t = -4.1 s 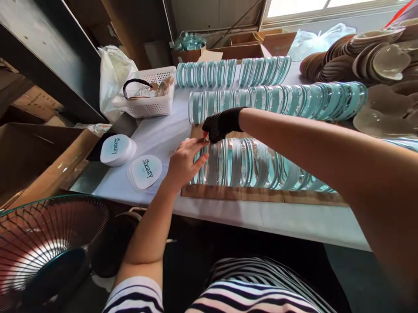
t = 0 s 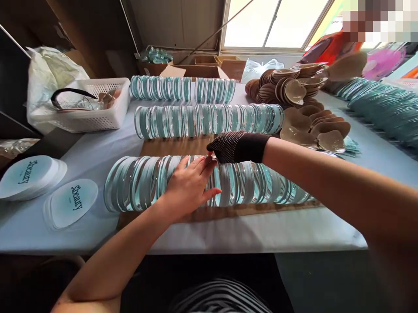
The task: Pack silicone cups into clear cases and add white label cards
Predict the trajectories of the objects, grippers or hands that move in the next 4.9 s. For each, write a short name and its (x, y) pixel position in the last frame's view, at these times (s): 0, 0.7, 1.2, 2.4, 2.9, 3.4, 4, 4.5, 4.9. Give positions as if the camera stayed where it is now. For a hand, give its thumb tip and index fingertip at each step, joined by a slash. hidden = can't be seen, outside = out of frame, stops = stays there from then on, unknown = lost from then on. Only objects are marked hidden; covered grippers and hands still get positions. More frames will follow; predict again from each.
left hand: (219, 186)/(217, 160) (218, 186)/(215, 160) (241, 188)/(239, 159) (251, 191)/(252, 156) (263, 195)/(266, 166) (261, 194)/(265, 166) (288, 196)/(292, 165) (286, 199)/(287, 168) (283, 197)/(287, 167)
right hand: (219, 157)/(211, 154) (222, 200)/(215, 195) unknown

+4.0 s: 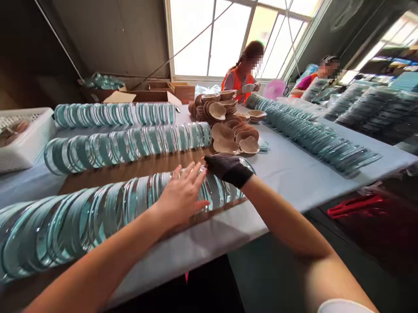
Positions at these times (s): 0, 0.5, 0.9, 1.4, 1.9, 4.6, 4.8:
left hand: (205, 201)/(204, 174) (208, 205)/(206, 177) (204, 203)/(204, 176) (222, 196)/(217, 167) (226, 196)/(221, 170) (72, 206)/(76, 186) outside
right hand: (206, 168)/(202, 165) (200, 166)/(199, 166) (215, 192)/(212, 191) (232, 171)/(227, 169) (221, 163)/(214, 163) unknown

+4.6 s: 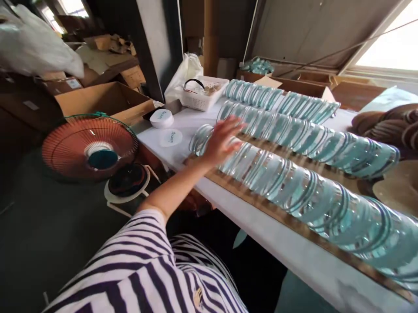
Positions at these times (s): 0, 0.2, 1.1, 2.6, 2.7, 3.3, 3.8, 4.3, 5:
small stack of white label cards: (171, 137) (171, 137) (168, 152) (307, 203) (365, 200) outside outside outside outside
left hand: (239, 143)/(244, 134) (177, 136)/(175, 129) (162, 158)/(166, 162) (305, 213)/(300, 199) (356, 209)/(351, 192) outside outside outside outside

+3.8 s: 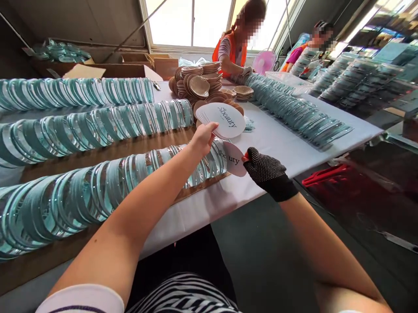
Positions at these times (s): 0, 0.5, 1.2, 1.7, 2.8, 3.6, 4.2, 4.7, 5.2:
small stack of white label cards: (221, 120) (219, 120) (212, 119) (205, 121) (192, 117) (193, 116) (156, 113) (166, 123) (170, 123)
white oval label card: hidden hidden hidden hidden hidden hidden (230, 178) (200, 170) hidden
left hand: (217, 124)/(217, 119) (218, 125)/(219, 121) (213, 128)/(213, 127) (208, 138)/(209, 139) (197, 125)/(195, 119) (198, 126)/(200, 122) (164, 124)/(162, 119) (171, 128)/(166, 121) (172, 129)/(167, 121)
right hand: (241, 154)/(244, 154) (226, 163)/(221, 165) (236, 129)/(245, 114) (222, 142)/(229, 127) (219, 158)/(223, 157) (224, 127)/(227, 117) (244, 176)/(255, 170) (206, 164)/(210, 162) (197, 171)/(200, 171)

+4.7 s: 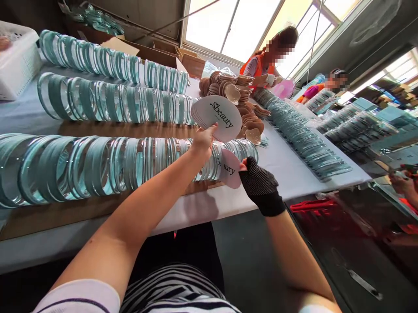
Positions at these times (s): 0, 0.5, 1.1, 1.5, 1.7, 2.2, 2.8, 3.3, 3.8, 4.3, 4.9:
small stack of white label cards: (217, 118) (220, 119) (225, 116) (206, 121) (196, 109) (195, 111) (194, 114) (199, 113) (181, 116) (156, 104) (163, 107)
white oval label card: hidden hidden hidden (252, 119) (238, 170) (214, 171) hidden hidden hidden hidden hidden
white oval label card: hidden hidden hidden hidden hidden hidden hidden hidden (205, 113) (196, 183) (188, 163)
left hand: (217, 123)/(214, 116) (218, 124)/(215, 117) (227, 126)/(225, 122) (211, 126)/(210, 123) (197, 114)/(193, 110) (195, 116)/(188, 110) (193, 118)/(187, 111) (199, 118)/(193, 111) (183, 122)/(182, 119) (155, 107)/(150, 99) (160, 111)/(156, 104)
right hand: (239, 164)/(239, 163) (223, 168)/(223, 169) (249, 136)/(251, 127) (253, 147)/(256, 141) (251, 180)/(256, 173) (220, 181)/(223, 175) (206, 167)/(204, 172) (222, 147)/(219, 146) (225, 132)/(226, 125) (209, 195)/(207, 176) (194, 164)/(196, 165)

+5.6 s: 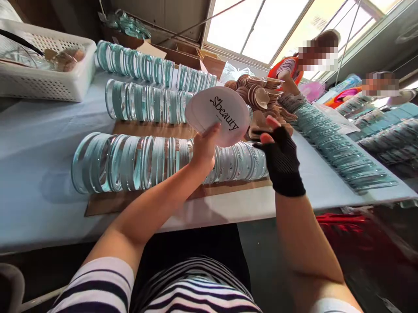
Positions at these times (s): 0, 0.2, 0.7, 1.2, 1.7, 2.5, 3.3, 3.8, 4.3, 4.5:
small stack of white label cards: (217, 116) (215, 121) (186, 110) (188, 112) (190, 114) (195, 114) (158, 106) (160, 113) stops
white oval label card: hidden hidden (231, 193) (210, 165) hidden hidden hidden hidden hidden hidden
white oval label card: hidden hidden hidden hidden hidden hidden (207, 197) (188, 162) hidden hidden
left hand: (220, 124)/(213, 117) (219, 128)/(215, 124) (189, 111)/(181, 101) (191, 115)/(186, 108) (192, 117)/(187, 111) (201, 122)/(194, 114) (157, 107)/(151, 94) (163, 114)/(161, 107) stops
right hand: (252, 141)/(251, 132) (233, 140)/(236, 120) (242, 203)/(242, 182) (216, 168)/(218, 169) (209, 176)/(203, 166) (233, 146)/(233, 136) (222, 201)/(222, 178) (190, 173)/(193, 154) (189, 168)/(191, 173) (187, 177)/(186, 177)

